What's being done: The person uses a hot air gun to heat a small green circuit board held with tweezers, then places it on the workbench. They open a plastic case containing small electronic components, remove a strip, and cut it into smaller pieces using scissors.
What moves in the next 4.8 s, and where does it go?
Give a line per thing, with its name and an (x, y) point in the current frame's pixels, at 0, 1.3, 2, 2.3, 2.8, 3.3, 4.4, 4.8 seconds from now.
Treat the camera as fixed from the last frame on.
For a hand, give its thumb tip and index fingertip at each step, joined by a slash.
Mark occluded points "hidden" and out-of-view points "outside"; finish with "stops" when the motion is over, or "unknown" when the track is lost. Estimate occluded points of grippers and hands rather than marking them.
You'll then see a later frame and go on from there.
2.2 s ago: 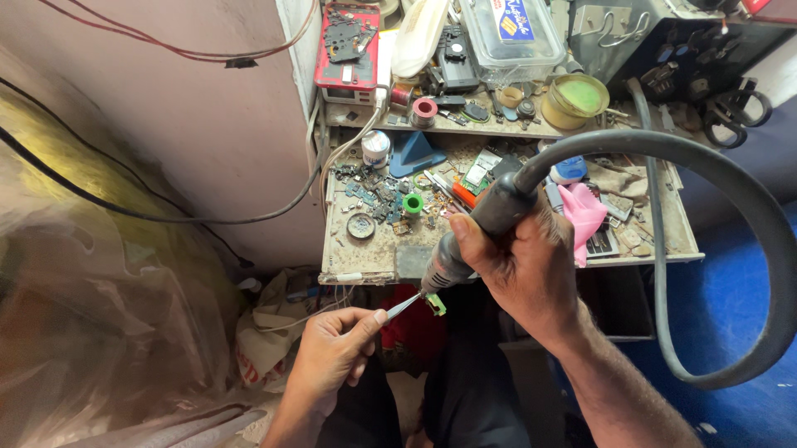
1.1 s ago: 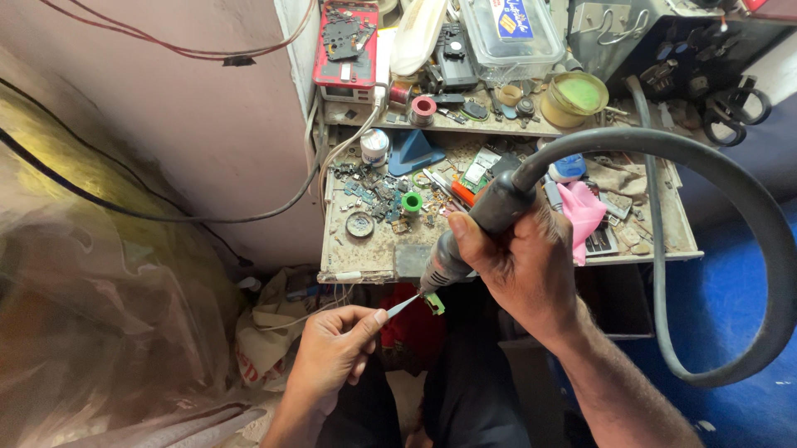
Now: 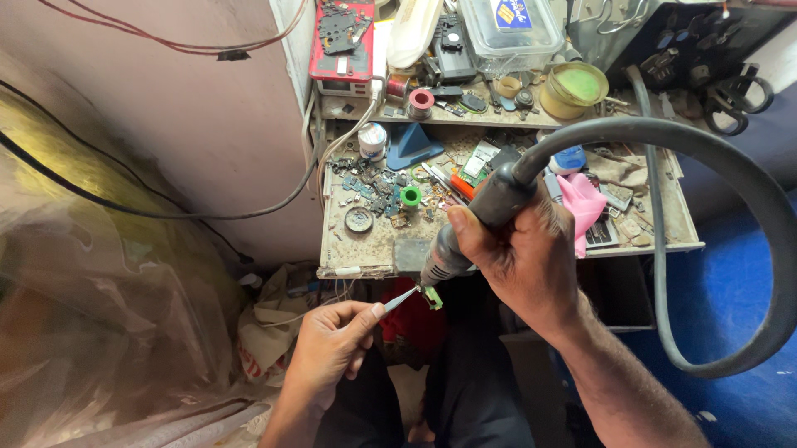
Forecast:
hot air gun: (481, 223) (476, 224) (475, 225) (475, 225) (475, 225) (490, 221) outside outside
right hand: (456, 214)/(478, 213) (454, 215)/(478, 211) (453, 214)/(475, 212) (452, 215)/(476, 215) (452, 216)/(476, 216) (478, 203)/(497, 201) (627, 18)/(605, 17) (616, 25)/(573, 27)

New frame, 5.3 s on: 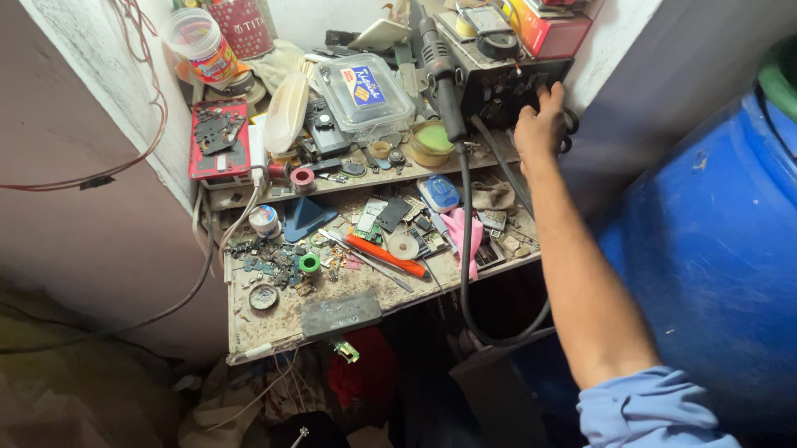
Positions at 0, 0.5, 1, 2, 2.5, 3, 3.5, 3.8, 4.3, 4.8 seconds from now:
metal tweezers: hidden hidden (324, 427) hidden hidden (291, 416) (395, 358) (356, 337) (282, 330) (328, 321)
small green circuit board: (345, 351) (345, 351) (345, 351) (345, 351) (345, 351) (345, 351) (352, 342) (343, 323) (332, 298) (332, 298)
gray rectangular block: (340, 314) (340, 314) (340, 314) (340, 314) (340, 314) (340, 314) (353, 303) (379, 260) (432, 251) (470, 237)
right hand: (525, 103)/(555, 72) (521, 120)/(527, 96) (537, 130)/(543, 90) outside outside (412, 341)/(405, 320) (380, 320)/(367, 292) (397, 285)/(400, 257) (446, 279)/(457, 252) (475, 260)/(493, 241)

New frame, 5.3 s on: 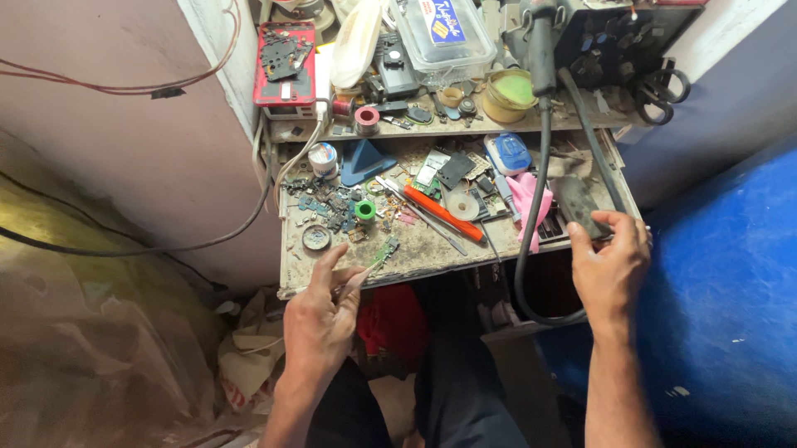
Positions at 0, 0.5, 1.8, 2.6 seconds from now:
metal tweezers: (361, 276) (340, 263) stops
black power cord: hidden hidden outside (60, 354)
left hand: (358, 280)/(341, 247) (329, 292)/(327, 263) outside (238, 382)/(230, 391)
right hand: (572, 226)/(599, 218) (561, 223)/(587, 218) (443, 388)/(448, 390) (443, 394)/(447, 390)

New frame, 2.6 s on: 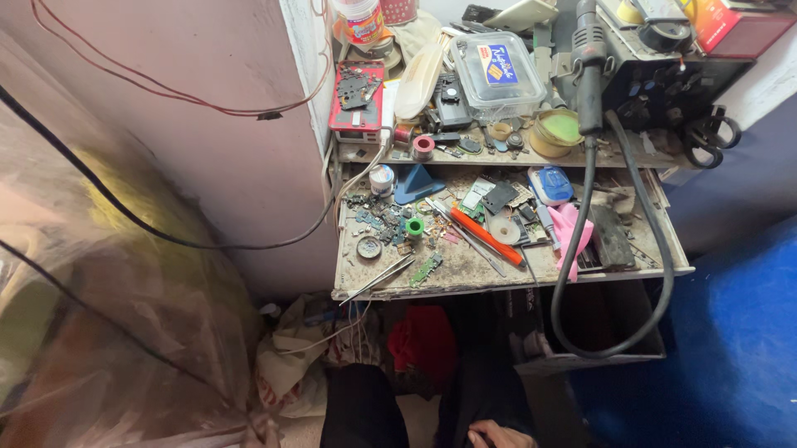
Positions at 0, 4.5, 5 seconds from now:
left hand: (270, 383)/(261, 391) (265, 187)/(255, 179) (231, 41)/(222, 20)

